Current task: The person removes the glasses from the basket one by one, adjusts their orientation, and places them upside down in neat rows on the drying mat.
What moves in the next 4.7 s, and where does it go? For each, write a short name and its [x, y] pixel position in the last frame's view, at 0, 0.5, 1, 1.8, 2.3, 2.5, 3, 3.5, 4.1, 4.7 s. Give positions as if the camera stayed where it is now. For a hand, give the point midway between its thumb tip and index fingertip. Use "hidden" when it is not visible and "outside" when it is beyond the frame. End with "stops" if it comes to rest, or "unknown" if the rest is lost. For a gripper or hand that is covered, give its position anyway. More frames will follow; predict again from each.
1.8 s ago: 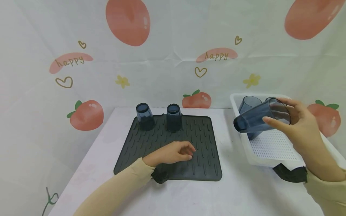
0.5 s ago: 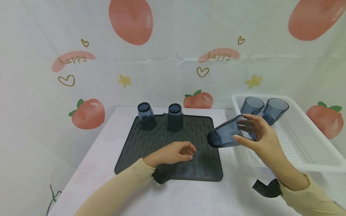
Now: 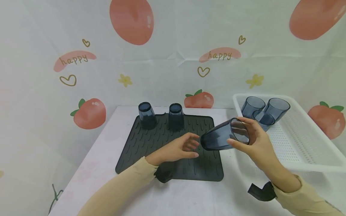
blue translucent glass: [225, 135] [219, 136] [216, 137] [213, 137] [211, 137] [210, 136] [208, 137] [205, 140] [199, 134] [198, 136]
left hand: [197, 147] [202, 141] [205, 141] [204, 141] [202, 139] [201, 139] [197, 136] [191, 135] [187, 129] [187, 131]
right hand: [232, 130] [227, 131] [225, 132] [224, 131] [224, 132] [224, 132] [223, 134] [219, 140] [214, 164] [213, 173]

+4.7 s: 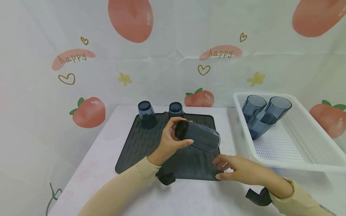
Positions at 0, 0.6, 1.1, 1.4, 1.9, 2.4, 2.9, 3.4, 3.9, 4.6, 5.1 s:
blue translucent glass: [198, 136] [197, 134] [196, 132] [195, 128] [197, 121] [201, 115] [205, 116] stops
left hand: [187, 131] [187, 128] [190, 124] [191, 121] [195, 114] [201, 107] [206, 107] [205, 107] [203, 107] [205, 108] [205, 109]

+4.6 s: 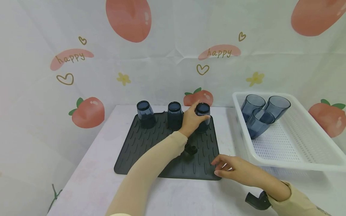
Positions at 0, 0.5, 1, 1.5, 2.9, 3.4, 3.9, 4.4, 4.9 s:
left hand: [203, 107] [204, 109] [204, 110] [204, 110] [204, 107] [202, 106] [199, 116] [197, 137] [195, 152]

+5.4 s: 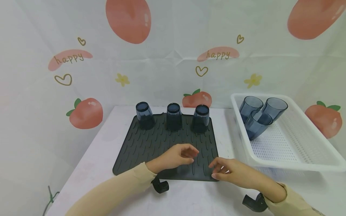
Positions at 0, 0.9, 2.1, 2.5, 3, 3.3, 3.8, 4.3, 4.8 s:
right hand: [209, 174] [217, 158] [254, 100] [258, 101] [260, 109] [259, 111] [257, 114] [256, 116] [255, 117]

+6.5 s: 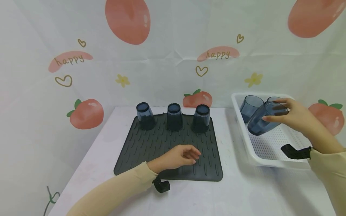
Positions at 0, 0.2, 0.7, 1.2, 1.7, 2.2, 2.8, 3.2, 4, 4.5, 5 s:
blue translucent glass: [266, 118] [270, 114] [272, 108] [258, 110] [243, 117] [229, 126] [221, 134] [218, 136] [216, 136] [214, 137] [213, 137]
left hand: [197, 160] [197, 160] [197, 160] [197, 159] [196, 159] [195, 159] [192, 150] [189, 134] [203, 138] stops
right hand: [269, 109] [273, 105] [280, 99] [271, 105] [256, 113] [240, 122] [231, 129] [228, 132] stops

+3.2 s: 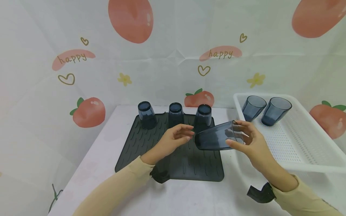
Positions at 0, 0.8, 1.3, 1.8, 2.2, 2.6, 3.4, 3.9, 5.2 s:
blue translucent glass: [219, 137] [217, 137] [215, 138] [214, 137] [212, 137] [211, 136] [208, 137] [205, 133] [199, 137]
left hand: [190, 134] [204, 138] [206, 139] [204, 140] [202, 139] [198, 136] [194, 134] [191, 130] [191, 132]
right hand: [229, 132] [228, 132] [227, 133] [226, 132] [225, 133] [224, 134] [222, 142] [215, 161] [212, 177]

